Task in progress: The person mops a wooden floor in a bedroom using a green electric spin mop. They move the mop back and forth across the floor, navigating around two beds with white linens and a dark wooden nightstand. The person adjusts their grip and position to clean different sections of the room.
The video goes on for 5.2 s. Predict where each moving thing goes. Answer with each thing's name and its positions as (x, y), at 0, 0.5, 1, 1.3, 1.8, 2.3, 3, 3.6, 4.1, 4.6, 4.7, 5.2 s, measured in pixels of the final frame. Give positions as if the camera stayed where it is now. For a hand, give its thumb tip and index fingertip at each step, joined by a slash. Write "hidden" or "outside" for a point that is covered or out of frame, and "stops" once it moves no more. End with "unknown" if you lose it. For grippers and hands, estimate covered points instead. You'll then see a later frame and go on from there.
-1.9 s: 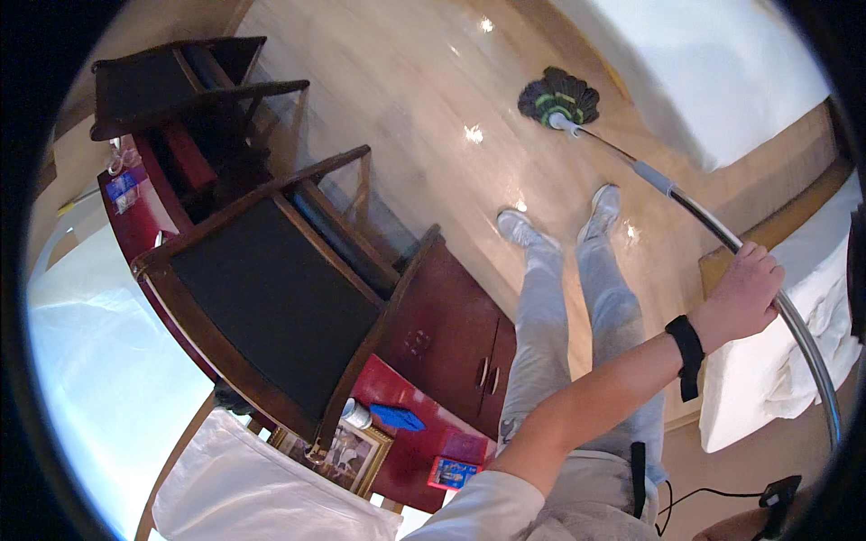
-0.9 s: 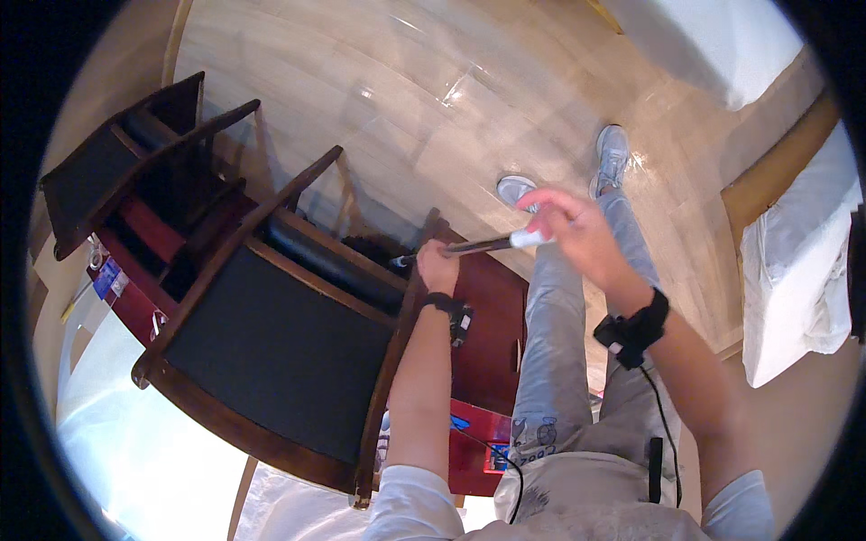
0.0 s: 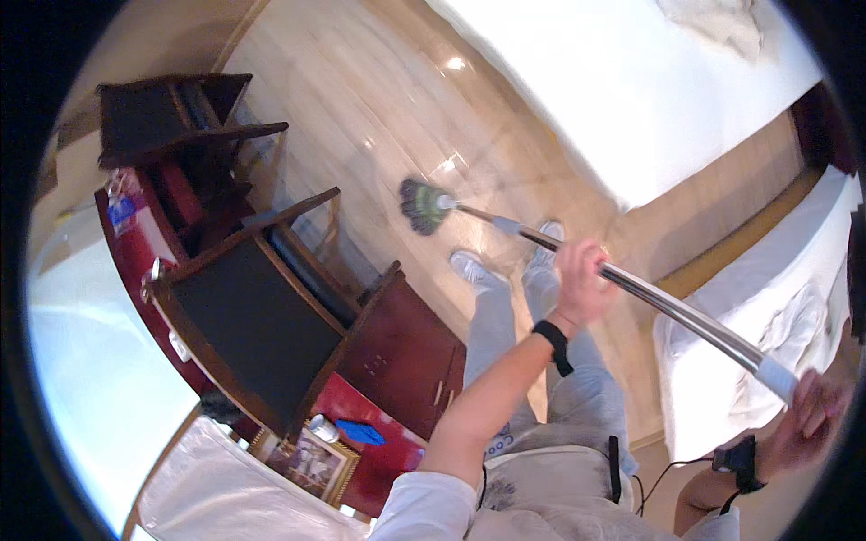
green spin mop with metal handle: (528, 233) (621, 316) (449, 437) (454, 460) (670, 459) (800, 370) (841, 276) hidden hidden hidden hidden (836, 251)
left hand: (615, 274)/(604, 257) (691, 345)/(683, 342) (522, 385)/(509, 383) (512, 400)/(487, 391) (638, 391)/(642, 373) (754, 375)/(761, 368) (818, 286)/(813, 283) (850, 222)/(849, 236) (845, 208)/(843, 215) (835, 176)/(828, 169) (837, 185)/(830, 176) (799, 263)/(797, 257)

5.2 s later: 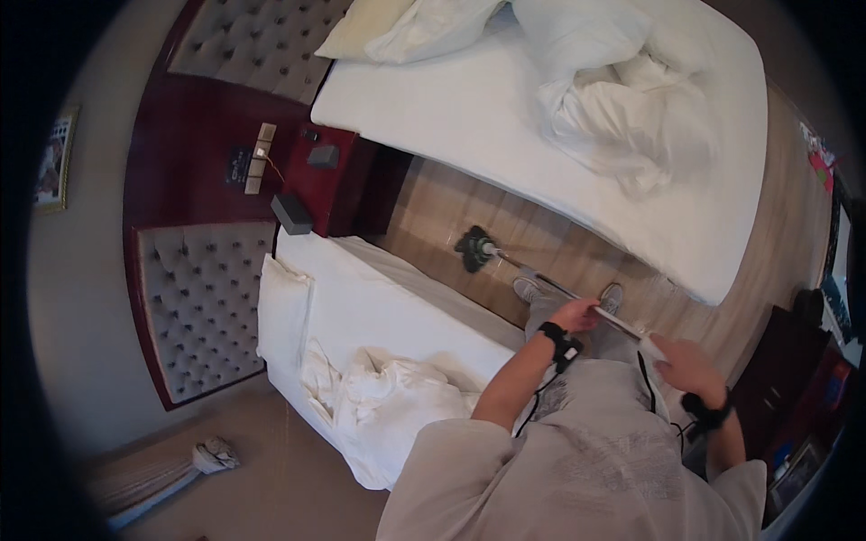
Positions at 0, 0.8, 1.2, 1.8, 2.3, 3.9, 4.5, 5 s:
green spin mop with metal handle: (539, 276) (456, 241) (429, 240) (604, 266) (564, 257) (631, 329) (585, 390) (677, 350)
left hand: (594, 302)/(592, 308) (514, 267)/(524, 271) (499, 279)/(487, 256) (678, 338)/(674, 331) (635, 329)/(638, 321) (696, 330)/(690, 328) (623, 352)/(620, 361) (683, 323)/(680, 332)
right hand: (659, 366)/(654, 339) (524, 294)/(518, 275) (512, 267)/(508, 269) (711, 371)/(713, 354) (658, 363)/(666, 349) (764, 339)/(764, 339) (675, 393)/(682, 390) (764, 383)/(752, 399)

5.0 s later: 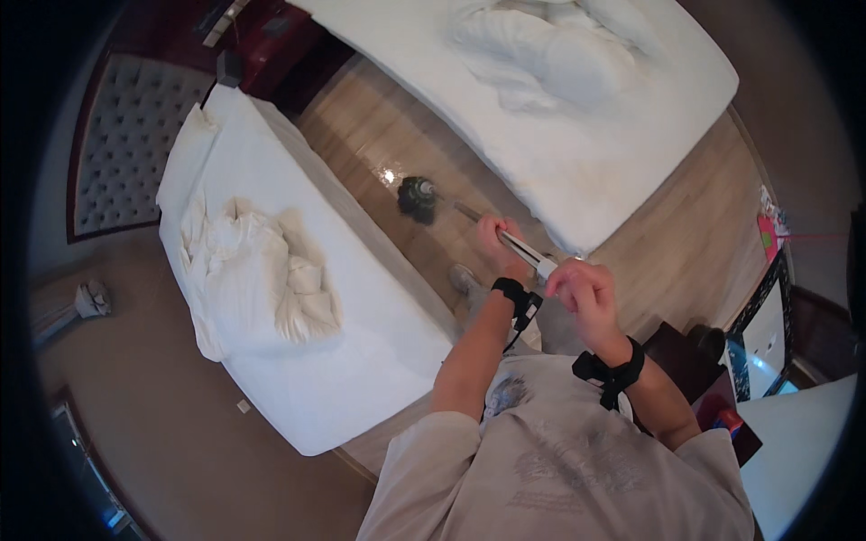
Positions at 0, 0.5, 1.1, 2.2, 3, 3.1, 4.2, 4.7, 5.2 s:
green spin mop with metal handle: (470, 214) (547, 241) (454, 345) (611, 335) (519, 409) (534, 403) (713, 291) (675, 264) (625, 364)
left hand: (510, 225)/(504, 231) (568, 274)/(561, 271) (504, 321)/(497, 324) (643, 353)/(639, 346) (543, 383)/(539, 379) (547, 375)/(543, 372) (728, 302)/(726, 297) (733, 238)/(729, 234) (638, 296)/(636, 300)
right hand: (570, 268)/(551, 293) (601, 354)/(599, 356) (534, 360)/(525, 369) (727, 399)/(717, 397) (584, 454)/(571, 460) (600, 451)/(588, 458) (808, 332)/(795, 341) (810, 195)/(803, 201) (706, 294)/(702, 298)

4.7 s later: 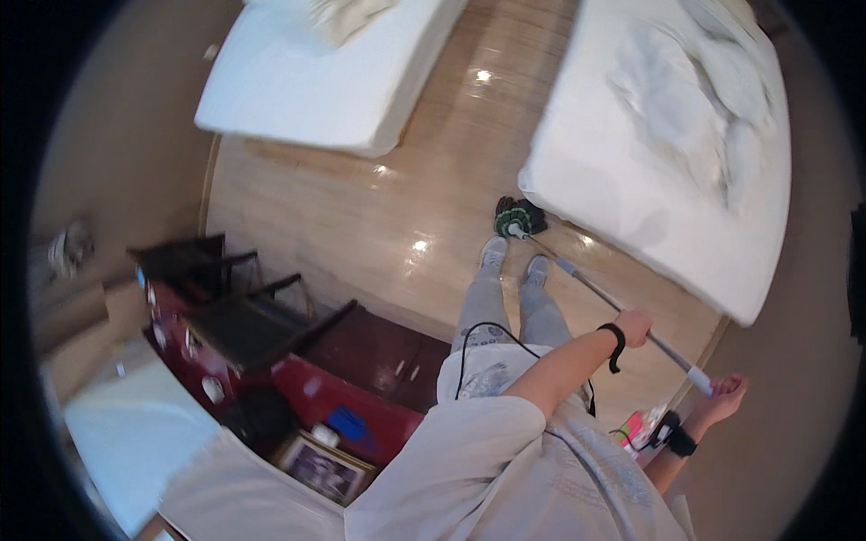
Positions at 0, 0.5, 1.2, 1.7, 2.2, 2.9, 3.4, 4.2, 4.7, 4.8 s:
green spin mop with metal handle: (582, 279) (463, 259) (425, 315) (387, 331) (390, 398) (533, 369) (545, 354) (485, 452) (659, 414) (686, 402)
left hand: (640, 336)/(641, 330) (534, 243)/(529, 242) (501, 256)/(487, 254) (450, 284)/(440, 280) (424, 346)/(413, 346) (563, 300)/(557, 295) (575, 301)/(573, 296) (516, 397)/(516, 392) (648, 393)/(656, 390) (669, 394)/(678, 391)
right hand: (743, 379)/(732, 376) (613, 235)/(601, 249) (395, 332)/(416, 344) (424, 325)/(428, 339) (367, 416)/(380, 424) (629, 356)/(622, 374) (593, 458)/(589, 458) (533, 511)/(532, 511) (718, 471)/(705, 473) (729, 472)/(718, 472)

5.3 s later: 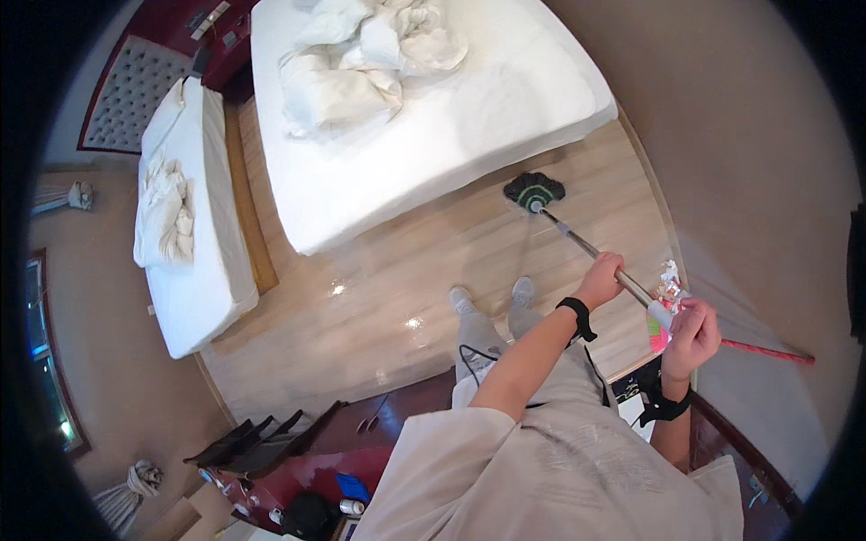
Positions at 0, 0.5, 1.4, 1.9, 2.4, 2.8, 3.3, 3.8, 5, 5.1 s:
green spin mop with metal handle: (576, 239) (526, 258) (569, 238) (697, 194) (660, 97) (649, 48) (638, 16) outside outside outside
left hand: (623, 282)/(619, 272) (585, 289)/(579, 286) (552, 241)/(562, 232) (675, 236)/(679, 234) (670, 155)/(667, 147) (664, 93)/(664, 88) (659, 54)/(660, 50) (633, 18)/(630, 14) outside outside
right hand: (702, 306)/(683, 305) (688, 296)/(673, 289) (660, 226)/(650, 237) (741, 265)/(738, 262) (699, 161)/(700, 154) (693, 84)/(691, 79) (689, 42)/(683, 38) (654, 4)/(649, 3) outside outside

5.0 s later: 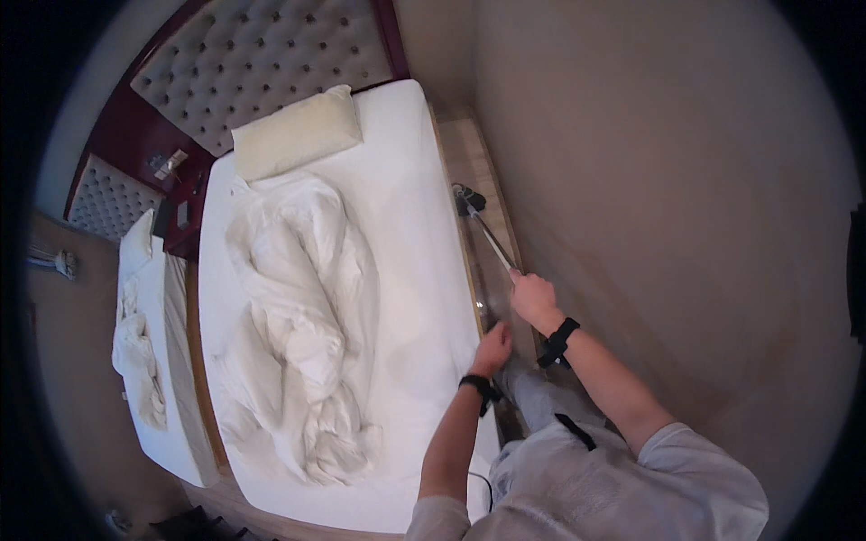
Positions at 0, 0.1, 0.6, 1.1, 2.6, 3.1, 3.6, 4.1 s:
green spin mop with metal handle: (491, 238) (487, 202) (475, 157) (476, 255) (497, 241) (549, 396) (529, 377) (527, 399)
left hand: (507, 337)/(506, 326) (497, 333)/(498, 326) (483, 307)/(487, 304) (492, 318)/(508, 319) (480, 332)/(486, 330) (573, 413)/(575, 417) (539, 397)/(535, 395) (527, 421)/(523, 424)
right hand: (518, 289)/(516, 276) (510, 254)/(507, 242) (495, 208)/(491, 197) (486, 348)/(488, 348) (519, 341)/(524, 312) (604, 482)/(606, 462) (561, 461)/(570, 439) (547, 496)/(548, 471)

